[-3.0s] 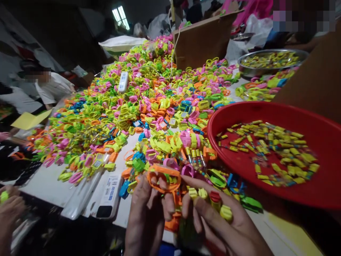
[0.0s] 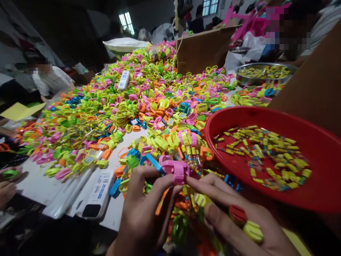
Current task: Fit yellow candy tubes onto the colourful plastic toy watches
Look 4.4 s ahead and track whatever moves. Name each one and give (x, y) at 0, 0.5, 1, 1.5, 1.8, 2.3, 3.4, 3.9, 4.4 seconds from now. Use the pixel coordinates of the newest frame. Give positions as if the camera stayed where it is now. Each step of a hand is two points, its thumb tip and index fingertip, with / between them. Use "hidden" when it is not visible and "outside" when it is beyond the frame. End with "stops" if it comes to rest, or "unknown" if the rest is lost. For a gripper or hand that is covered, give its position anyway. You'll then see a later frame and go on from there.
pink toy watch: (175, 170) (184, 175) (186, 176) (189, 180) (188, 180) (182, 141) (181, 166) (187, 174) (183, 178)
blue toy watch: (153, 164) (167, 177) (177, 182) (163, 165) (169, 164) (147, 165) hidden hidden hidden
yellow candy tube: (201, 201) (197, 196) (200, 200) (208, 201) (210, 222) (197, 168) (187, 213) (196, 223) (188, 228)
bunch of yellow- and red-capped candy tubes: (245, 223) (234, 209) (225, 207) (234, 203) (232, 208) (218, 162) hidden (216, 215) (206, 220)
left hand: (167, 183)/(176, 178) (177, 200)/(188, 198) (184, 208)/(195, 201) (177, 189)/(178, 164) (178, 180)/(184, 166) (150, 173)/(149, 161) (175, 180)/(182, 181) (183, 187)/(190, 183) (175, 190)/(184, 187)
right hand: (197, 196)/(184, 178) (202, 189)/(191, 180) (200, 185)/(191, 187) (203, 181)/(197, 188) (198, 184)/(190, 193) (191, 151)/(195, 163) unknown

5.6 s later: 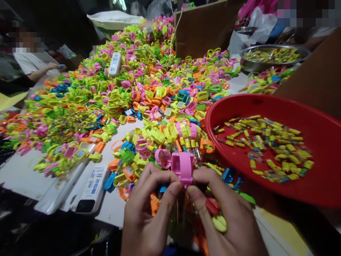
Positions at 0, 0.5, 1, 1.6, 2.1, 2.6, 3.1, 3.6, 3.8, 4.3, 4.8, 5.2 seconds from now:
pink toy watch: (183, 168) (183, 136) (185, 138) stops
blue toy watch: hidden (162, 159) (171, 169) (180, 179) (183, 174) (181, 197) (175, 195) (175, 198) (177, 201) (176, 203) (174, 204) (182, 185)
yellow candy tube: (181, 210) (183, 161) stops
bunch of yellow- and red-capped candy tubes: (216, 215) (218, 151) (216, 194) (214, 197) (215, 208) (220, 215) (217, 221) (213, 222) (213, 223) (215, 223) (215, 218) (221, 216)
left hand: (175, 179)/(182, 187) (150, 160)/(146, 145) (154, 166)/(145, 149) (164, 179)/(159, 170) (179, 183)/(171, 170) (179, 206)/(189, 195) (175, 202)/(180, 185) (175, 205)/(180, 190) (176, 214)/(183, 197) (176, 213)/(180, 194) (176, 215)/(180, 198) (179, 197)/(182, 201)
right hand: (196, 183)/(183, 191) (191, 137)/(190, 127) (190, 182)/(181, 168) (188, 176)/(184, 179) (195, 182)/(188, 178) (196, 196)/(181, 189) (198, 201)/(186, 190) (197, 201)/(189, 191) (198, 202)/(192, 204) (196, 208)/(192, 205) (186, 211)/(186, 211) (186, 202)/(194, 220)

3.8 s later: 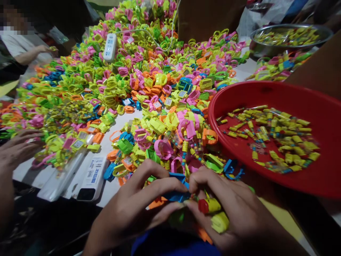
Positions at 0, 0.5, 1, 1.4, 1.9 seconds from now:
blue toy watch: (177, 192) (176, 193) (174, 195) (182, 176) (184, 177)
bunch of yellow- and red-capped candy tubes: (214, 214) (217, 214) (216, 209) (225, 209) (223, 232)
left hand: (176, 204)/(183, 188) (176, 203)/(181, 185) (176, 206)/(180, 189) (180, 189)/(182, 192) (181, 186)/(185, 198)
right hand: (199, 193)/(192, 195) (197, 198)/(193, 195) (186, 201)/(187, 201) (187, 194)/(196, 212) (193, 196)/(191, 212)

